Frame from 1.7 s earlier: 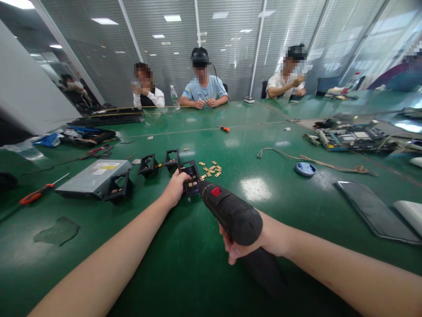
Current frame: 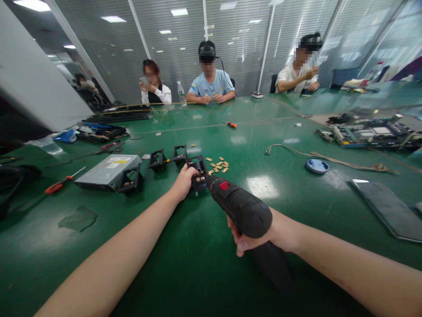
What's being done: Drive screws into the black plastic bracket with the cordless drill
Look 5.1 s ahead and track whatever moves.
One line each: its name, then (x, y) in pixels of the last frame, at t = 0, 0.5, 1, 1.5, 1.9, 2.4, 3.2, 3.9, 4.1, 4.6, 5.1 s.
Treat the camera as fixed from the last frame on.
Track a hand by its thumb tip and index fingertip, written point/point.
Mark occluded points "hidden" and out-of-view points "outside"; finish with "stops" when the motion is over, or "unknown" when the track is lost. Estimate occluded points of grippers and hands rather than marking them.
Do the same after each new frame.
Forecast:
black cordless drill: (243, 214) (244, 213) (244, 213) (245, 213) (245, 213) (245, 213) (248, 207) (252, 206) stops
right hand: (236, 258)/(235, 235) (237, 256)/(235, 235) (237, 257)/(233, 235) (238, 255)/(233, 235) (237, 256)/(234, 237) (237, 256)/(234, 236) (238, 249)/(219, 210) (244, 248)/(238, 228) (251, 253)/(239, 226) (239, 246)/(234, 226) (241, 248)/(230, 223)

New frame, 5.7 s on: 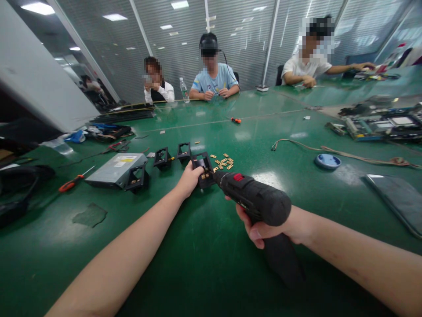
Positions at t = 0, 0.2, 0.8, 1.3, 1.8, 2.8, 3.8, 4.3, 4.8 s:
right hand: (249, 245)/(230, 210) (247, 242)/(230, 208) (247, 242)/(232, 212) (247, 243)/(233, 214) (249, 244)/(235, 217) (247, 244)/(235, 220) (245, 245)/(229, 213) (243, 243)/(228, 213) (243, 246)/(228, 207)

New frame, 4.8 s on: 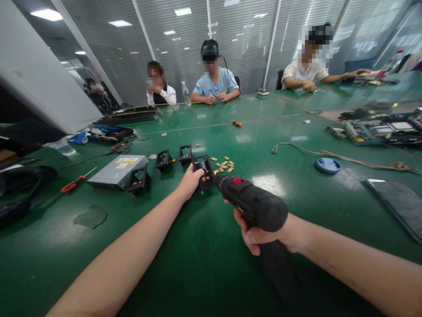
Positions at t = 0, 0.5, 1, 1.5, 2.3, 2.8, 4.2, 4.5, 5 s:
right hand: (243, 249)/(228, 210) (243, 249)/(227, 211) (242, 249)/(232, 222) (242, 247)/(231, 221) (242, 247)/(233, 224) (242, 250)/(229, 220) stops

